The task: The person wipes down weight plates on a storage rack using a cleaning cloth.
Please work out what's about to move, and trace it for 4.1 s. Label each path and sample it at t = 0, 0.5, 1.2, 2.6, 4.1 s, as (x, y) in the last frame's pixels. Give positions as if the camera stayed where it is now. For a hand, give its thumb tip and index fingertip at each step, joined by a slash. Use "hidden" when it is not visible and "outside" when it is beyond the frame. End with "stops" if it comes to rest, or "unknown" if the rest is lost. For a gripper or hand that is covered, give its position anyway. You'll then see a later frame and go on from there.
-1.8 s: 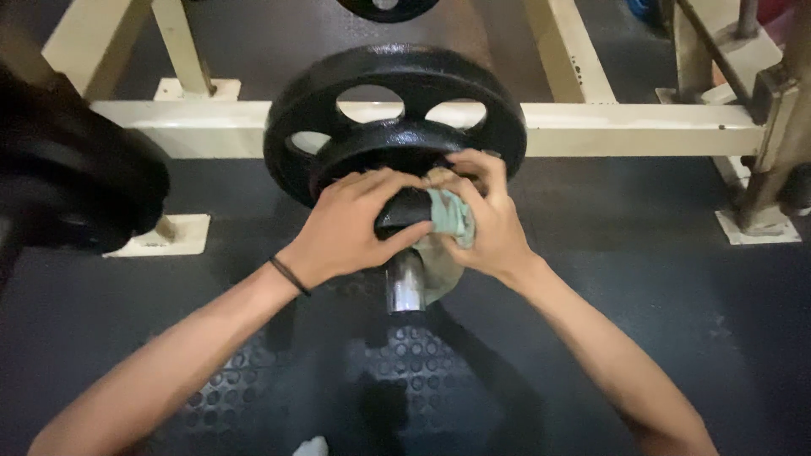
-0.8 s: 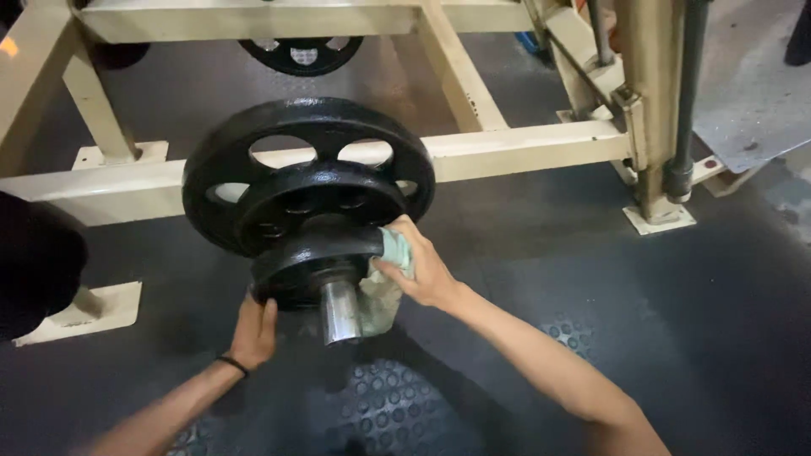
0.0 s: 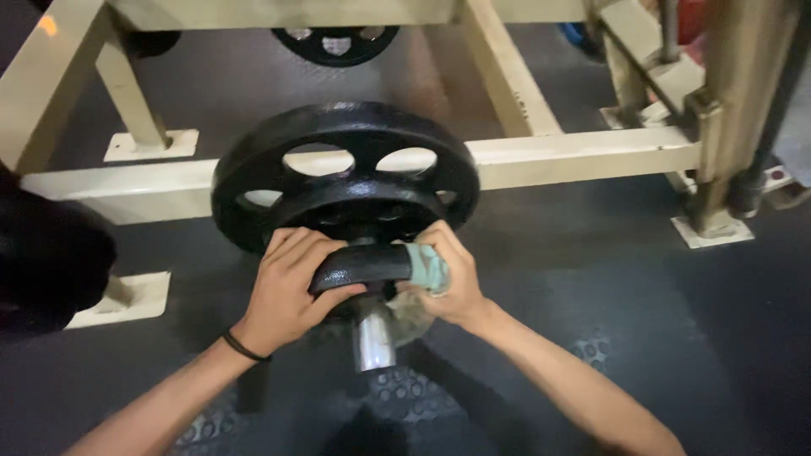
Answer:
green and beige cleaning cloth: (422, 279) (424, 277) (423, 286) outside (426, 295)
small black weight plate: (364, 281) (359, 276) (367, 267) (391, 419) (386, 412)
left hand: (362, 289)/(342, 249) (304, 298)/(297, 279) (321, 270)/(319, 259) (371, 395)/(354, 410) (351, 295)/(342, 303)
right hand: (402, 281)/(417, 252) (409, 270)/(418, 243) (418, 258)/(435, 230) (429, 418)/(443, 431) (441, 288)/(445, 244)

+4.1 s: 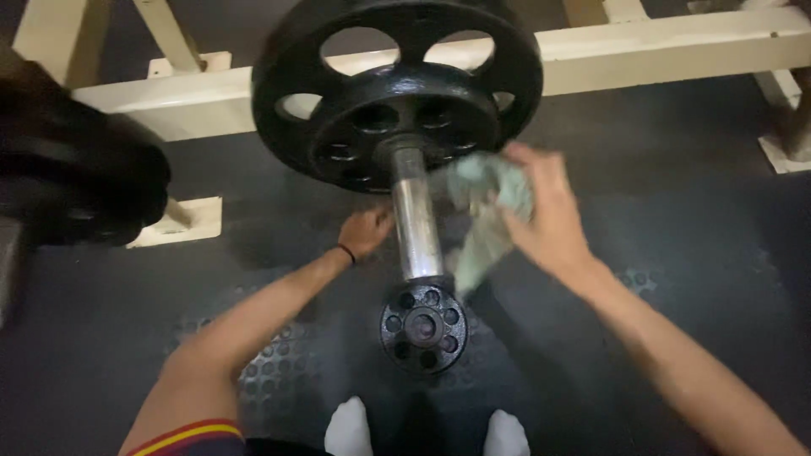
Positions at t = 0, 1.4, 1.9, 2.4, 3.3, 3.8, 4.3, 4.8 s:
green and beige cleaning cloth: (484, 209) (466, 232) (442, 216) (437, 215) (432, 222) (436, 235) (443, 231) (433, 216)
medium black weight plate: (403, 137) (432, 187) (426, 184) (427, 181) (425, 179) (428, 201) (427, 200) (434, 193)
left hand: (394, 218)/(384, 226) (429, 198)/(438, 117) (427, 208)/(445, 124) (402, 201)/(452, 124) (410, 205)/(440, 129) (408, 217)/(452, 142) (422, 195)/(440, 137) (411, 196)/(419, 131)
right hand: (500, 203)/(511, 151) (487, 258)/(500, 199) (449, 186)/(446, 112) (446, 200)/(448, 109) (433, 194)/(444, 110) (455, 200)/(458, 132) (469, 218)/(459, 133) (485, 185)/(483, 123)

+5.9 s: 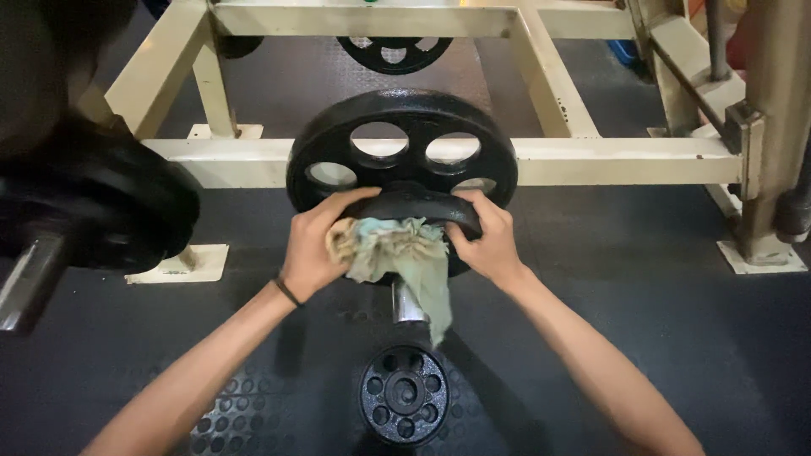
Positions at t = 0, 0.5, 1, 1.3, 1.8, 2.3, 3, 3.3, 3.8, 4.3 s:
green and beige cleaning cloth: (399, 256) (414, 245) (416, 246) (407, 249) (421, 251) (405, 251) (397, 253) (386, 256) (401, 256) (354, 350)
left hand: (368, 240)/(375, 189) (388, 222)/(400, 184) (389, 226)/(402, 182) (404, 229)/(409, 188) (391, 219)/(402, 186) (377, 231)/(379, 189) (375, 227)/(370, 198) (375, 237)/(376, 205) (377, 234)/(376, 189) (327, 376)/(327, 324)
right hand: (449, 220)/(455, 197) (455, 219)/(460, 199) (456, 220)/(462, 200) (455, 219)/(460, 202) (456, 220)/(459, 197) (441, 228)/(460, 186) (438, 219)/(454, 190) (437, 221)/(453, 192) (446, 220)/(467, 186) (357, 348)/(345, 322)

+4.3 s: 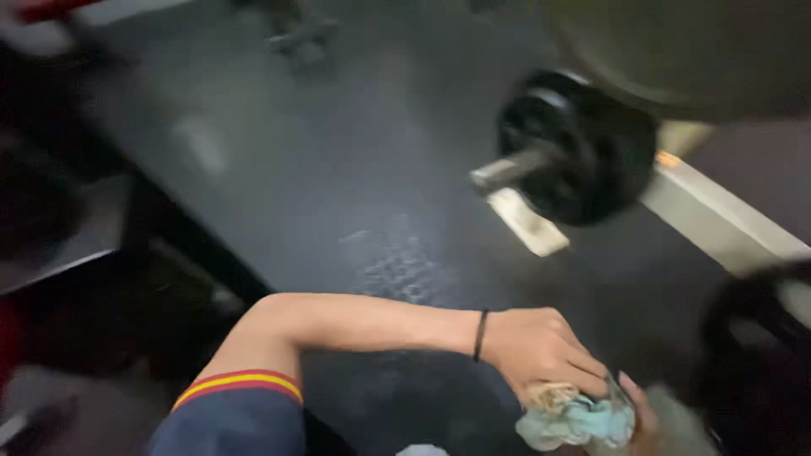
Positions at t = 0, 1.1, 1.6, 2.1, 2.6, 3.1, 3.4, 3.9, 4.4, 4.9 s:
green and beige cleaning cloth: (580, 418) (598, 385) outside outside outside outside outside outside outside outside
left hand: (555, 415)/(604, 386) (628, 340)/(641, 345) outside outside outside outside outside outside outside outside

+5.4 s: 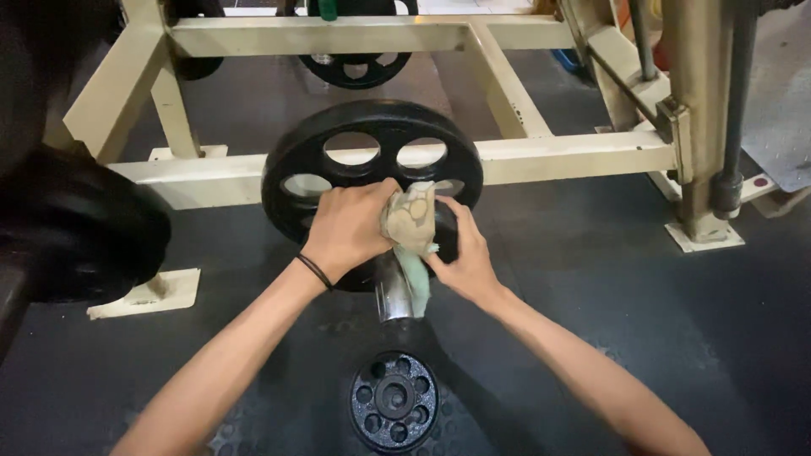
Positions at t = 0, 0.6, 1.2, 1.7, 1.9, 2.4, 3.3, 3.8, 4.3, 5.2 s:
green and beige cleaning cloth: (409, 231) (407, 226) (407, 224) (410, 225) (406, 225) (407, 226) (408, 229) (386, 241) (418, 231) (412, 258)
left hand: (398, 228)/(392, 200) (401, 244)/(401, 187) (397, 239)/(397, 201) (399, 233)/(398, 200) (401, 240)/(403, 201) (404, 239)/(406, 197) (397, 236)/(401, 200) (383, 243)/(386, 180) (378, 204)/(376, 200) (376, 203)/(368, 202)
right hand: (424, 248)/(439, 196) (423, 247)/(438, 192) (420, 248)/(437, 193) (420, 246)/(439, 194) (423, 247)/(438, 194) (423, 246)/(440, 194) (419, 252)/(447, 193) (418, 255)/(397, 243) (405, 236)/(414, 170) (420, 291)/(411, 255)

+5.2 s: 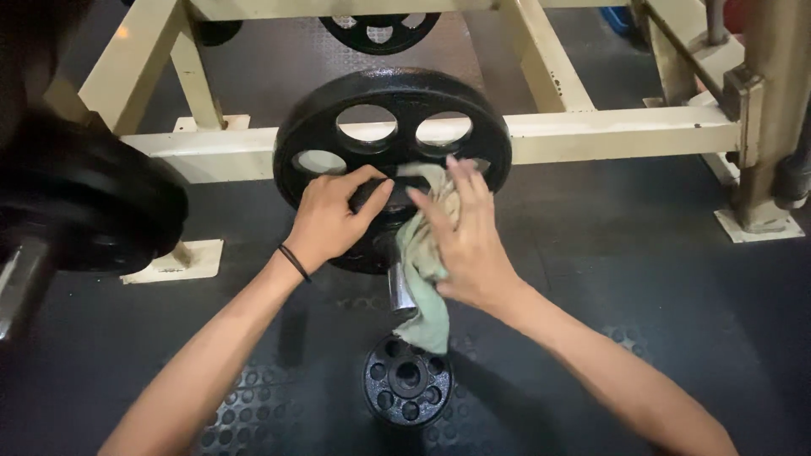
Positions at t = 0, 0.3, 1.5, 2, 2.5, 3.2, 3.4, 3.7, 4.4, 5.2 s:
green and beige cleaning cloth: (427, 247) (428, 251) (428, 223) (451, 216) (449, 218) (439, 210) (439, 220) (448, 215) (489, 259) (470, 317)
medium black weight plate: (399, 225) (397, 221) (397, 224) (389, 221) (395, 220) (398, 224) (395, 223) (389, 222) (373, 228) (373, 228)
left hand: (390, 187)/(382, 186) (387, 186)/(379, 182) (385, 187)/(376, 184) (382, 186)/(373, 184) (381, 184)/(372, 181) (378, 184)/(371, 180) (376, 184)/(370, 182) (377, 183)/(369, 183) (451, 271)/(442, 241) (484, 287)/(497, 274)
right hand: (434, 282)/(426, 245) (438, 291)/(416, 178) (417, 226)/(427, 177) (443, 217)/(451, 176) (444, 221)/(446, 174) (438, 203)/(451, 166) (428, 235)/(448, 213) (440, 242)/(439, 212) (499, 244)/(485, 230) (481, 359)/(478, 290)

